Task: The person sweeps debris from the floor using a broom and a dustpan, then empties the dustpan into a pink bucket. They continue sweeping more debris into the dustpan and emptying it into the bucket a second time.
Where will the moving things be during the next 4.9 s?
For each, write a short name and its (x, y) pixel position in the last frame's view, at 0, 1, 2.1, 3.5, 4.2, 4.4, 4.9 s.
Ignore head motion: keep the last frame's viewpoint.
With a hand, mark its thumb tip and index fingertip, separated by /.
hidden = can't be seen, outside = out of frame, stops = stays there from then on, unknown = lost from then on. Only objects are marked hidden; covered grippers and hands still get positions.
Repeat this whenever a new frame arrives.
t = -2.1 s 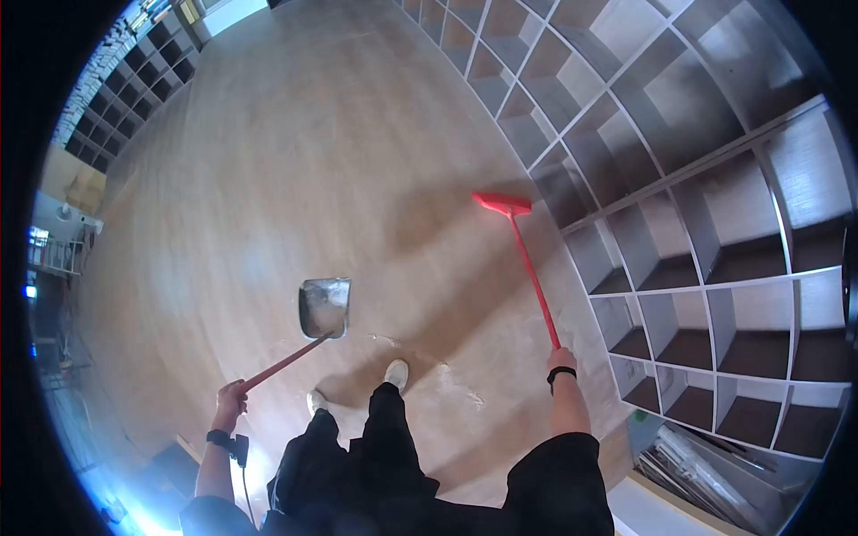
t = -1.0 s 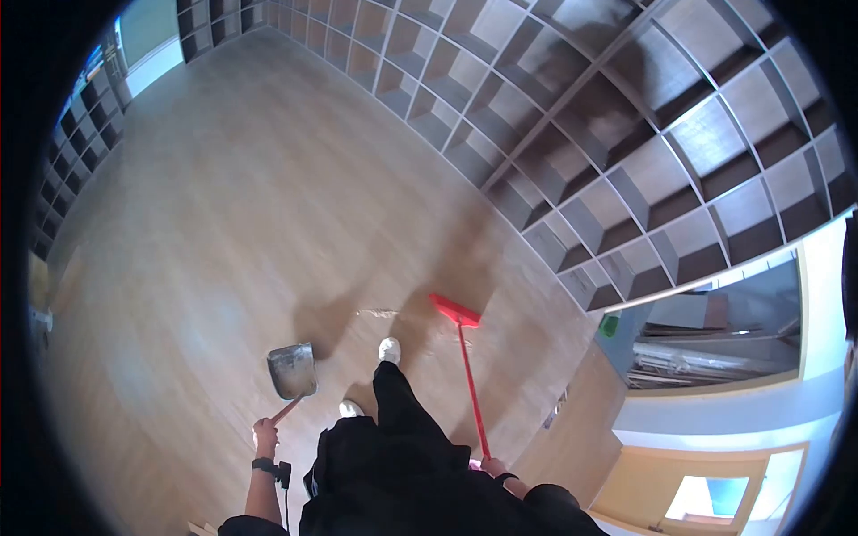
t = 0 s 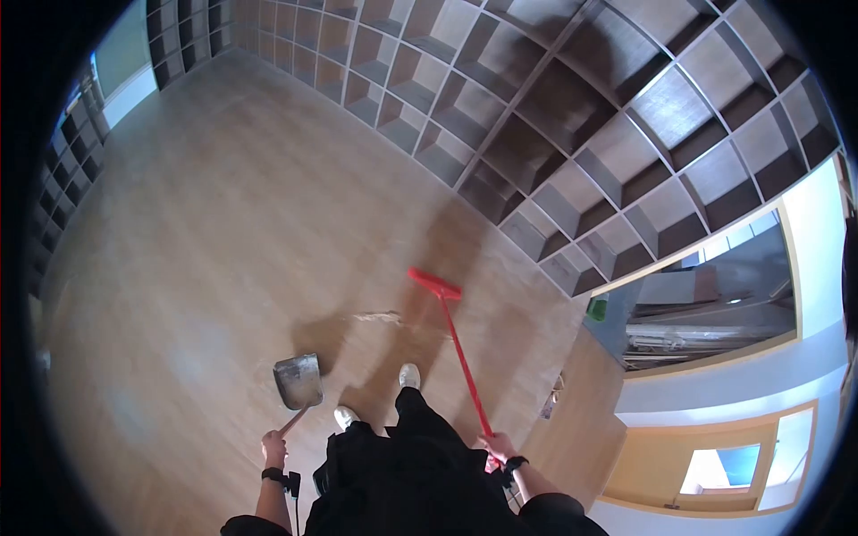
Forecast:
red broom: (459, 348) (426, 229) (434, 413) (361, 337) (406, 441) (392, 437) (251, 383)
metal dustpan with red handle: (299, 387) (343, 378) (317, 459) (297, 471) (299, 491) (299, 496) (291, 493)
left hand: (275, 433)/(281, 435) (332, 452)/(334, 452) (324, 507)/(325, 506) (311, 530)/(314, 527) outside/(317, 533) outside outside
right hand: (480, 437)/(484, 443) (460, 288)/(463, 298) (491, 483)/(498, 492) (416, 397)/(428, 407) (481, 500)/(496, 502) (473, 499)/(489, 501) (317, 407)/(339, 411)

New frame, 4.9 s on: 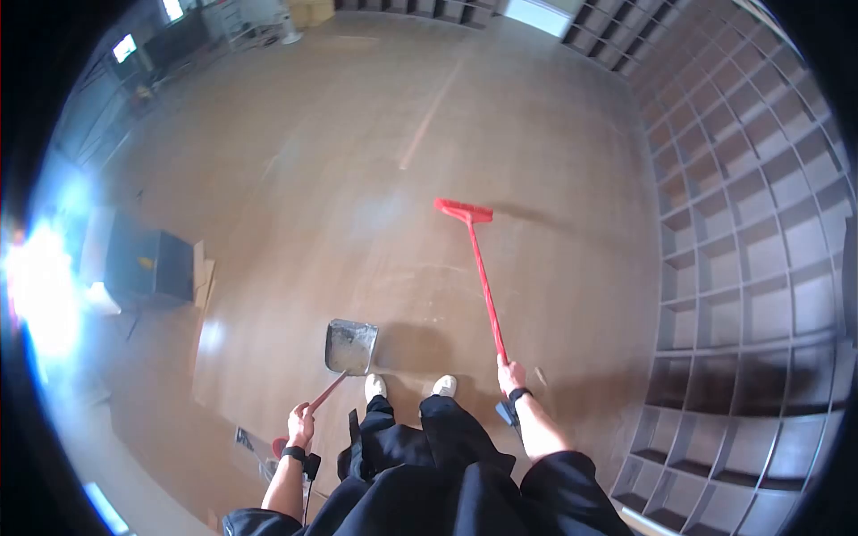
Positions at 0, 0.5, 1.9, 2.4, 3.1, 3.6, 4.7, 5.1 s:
red broom: (481, 268) (455, 256) (441, 312) (400, 275) (462, 372) (454, 405) (462, 351) (447, 439)
metal dustpan with red handle: (350, 352) (370, 346) (316, 356) (298, 355) (308, 354) (310, 358) (335, 363) (324, 375)
left hand: (309, 408)/(309, 407) (344, 410)/(346, 408) (284, 413)/(285, 410) (283, 405)/(286, 405) (275, 400)/(280, 403) (263, 398)/(269, 400) (273, 384)/(278, 391) (262, 387)/(266, 390)
right hand: (501, 353)/(501, 375) (481, 320)/(485, 331) (490, 409)/(495, 433) (423, 341)/(426, 360) (541, 449)/(554, 454) (517, 502)/(531, 513) (493, 429)/(499, 439) (447, 521)/(450, 530)

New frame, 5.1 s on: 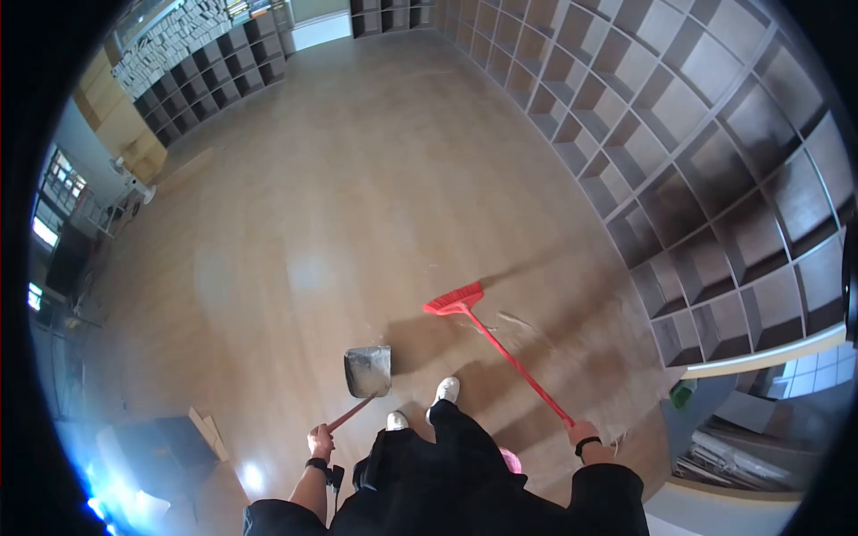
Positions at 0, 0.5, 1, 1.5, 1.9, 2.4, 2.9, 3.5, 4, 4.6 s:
red broom: (505, 352) (498, 419) (535, 395) (642, 342) (653, 283) (630, 307) (596, 371) (638, 352) (672, 303) (674, 306)
metal dustpan with red handle: (369, 377) (358, 388) (360, 386) (381, 372) (426, 324) (506, 288) (530, 289) (530, 277) (557, 327) (602, 302)
left hand: (323, 425)/(329, 428) (317, 417)/(322, 419) (316, 415)/(319, 417) (320, 395)/(326, 404) (354, 365)/(362, 373) (433, 318)/(434, 322) (472, 275)/(473, 284) (478, 267)/(477, 274) (522, 333)/(527, 343) (574, 298)/(574, 306)
right hand: (565, 421)/(576, 430) (529, 506)/(533, 520) (539, 493)/(532, 511) (637, 401)/(626, 420) (649, 332)/(644, 345) (623, 358)/(616, 372) (575, 455)/(561, 472) (635, 438)/(622, 457) (684, 355)/(681, 365) (687, 356)/(685, 366)

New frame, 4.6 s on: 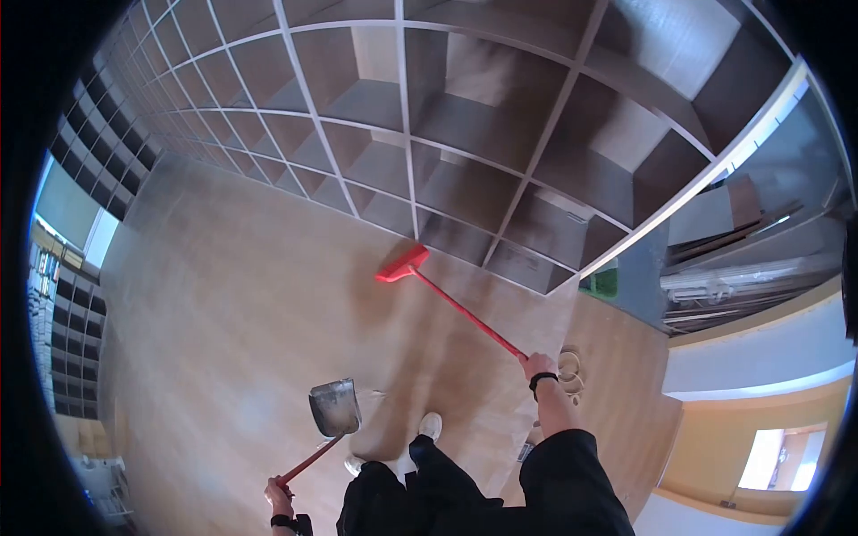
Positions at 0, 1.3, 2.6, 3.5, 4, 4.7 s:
red broom: (456, 304) (511, 433) (561, 364) (539, 437) (560, 384) (527, 436)
metal dustpan with red handle: (335, 413) (390, 377) (338, 415) (405, 360) (369, 396) (319, 465)
left hand: (273, 477)/(281, 480) (302, 406)/(309, 416) (270, 443)/(278, 452) (330, 375)/(333, 382) (289, 443)/(298, 444) (275, 495)/(286, 502)
right hand: (520, 356)/(532, 363) (541, 533)/outside (609, 443)/(611, 456) (513, 532)/outside (548, 457)/(546, 470) (505, 514)/(500, 524)

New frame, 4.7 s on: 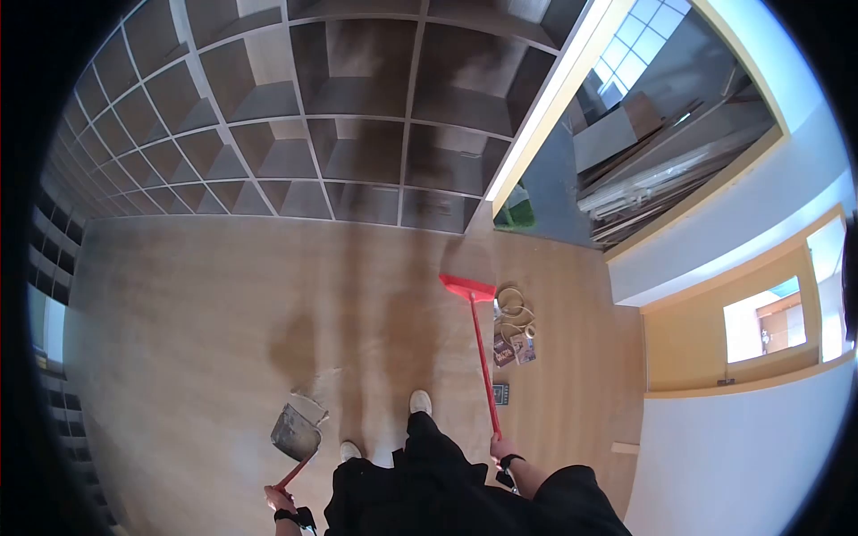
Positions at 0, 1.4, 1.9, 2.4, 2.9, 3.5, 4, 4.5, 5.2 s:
red broom: (481, 348) (457, 357) (429, 328) (397, 411) (362, 482) (303, 382) (292, 378) (340, 469) (328, 521)
metal dustpan with red handle: (296, 438) (277, 462) (275, 429) (276, 445) (247, 490) (248, 507) (253, 513) (258, 526) outside
left hand: (266, 484)/(279, 489) (249, 505)/(258, 509) (251, 512)/(259, 508) (240, 498)/(249, 496) (237, 532)/(242, 529) outside outside outside outside
right hand: (493, 434)/(494, 448) (462, 430)/(471, 440) (433, 404)/(435, 420) (418, 496)/(432, 505) outside (363, 442)/(374, 461) (342, 437)/(357, 459) outside/(401, 531) outside

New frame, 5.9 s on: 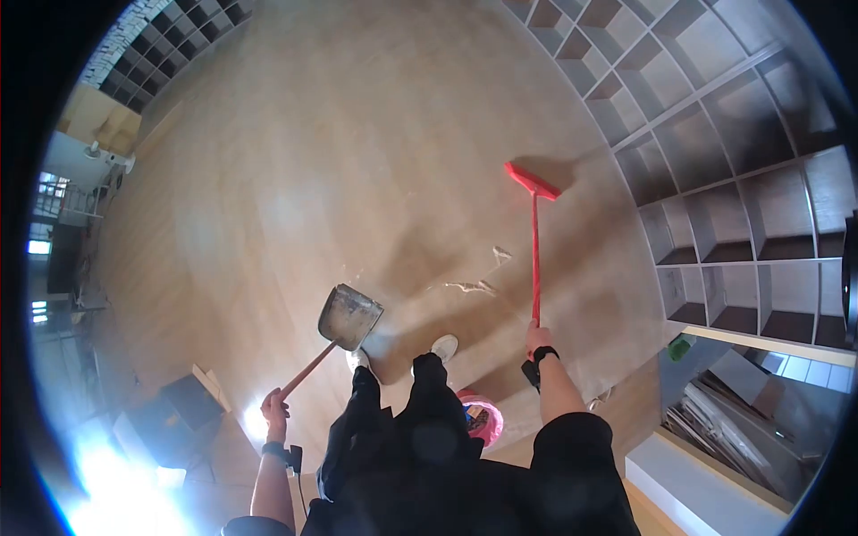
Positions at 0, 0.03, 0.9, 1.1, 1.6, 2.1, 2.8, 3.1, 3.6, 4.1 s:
red broom: (535, 243) (535, 244) (460, 401) (450, 415) (420, 328) (355, 274) (474, 363) (469, 399) (364, 355) (296, 349)
metal dustpan with red handle: (347, 322) (348, 322) (335, 357) (320, 363) (293, 371) (284, 384) (324, 363) (316, 370) (289, 386) (276, 424)
left hand: (276, 395)/(279, 390) (278, 396)/(281, 391) (271, 386)/(275, 382) (268, 389)/(272, 384) (250, 417)/(254, 414) (253, 455)/(258, 452) (275, 413)/(282, 417) (271, 421)/(278, 419) (272, 437)/(274, 433) (263, 474)/(267, 469)
right hand: (535, 317)/(528, 339) (533, 321)/(526, 342) (453, 490)/(450, 504) (447, 500)/(446, 513) (452, 435)/(463, 445) (417, 338)/(434, 348) (533, 456)/(545, 463) (518, 493)/(530, 501) (437, 448)/(455, 455) (357, 394)/(376, 396)

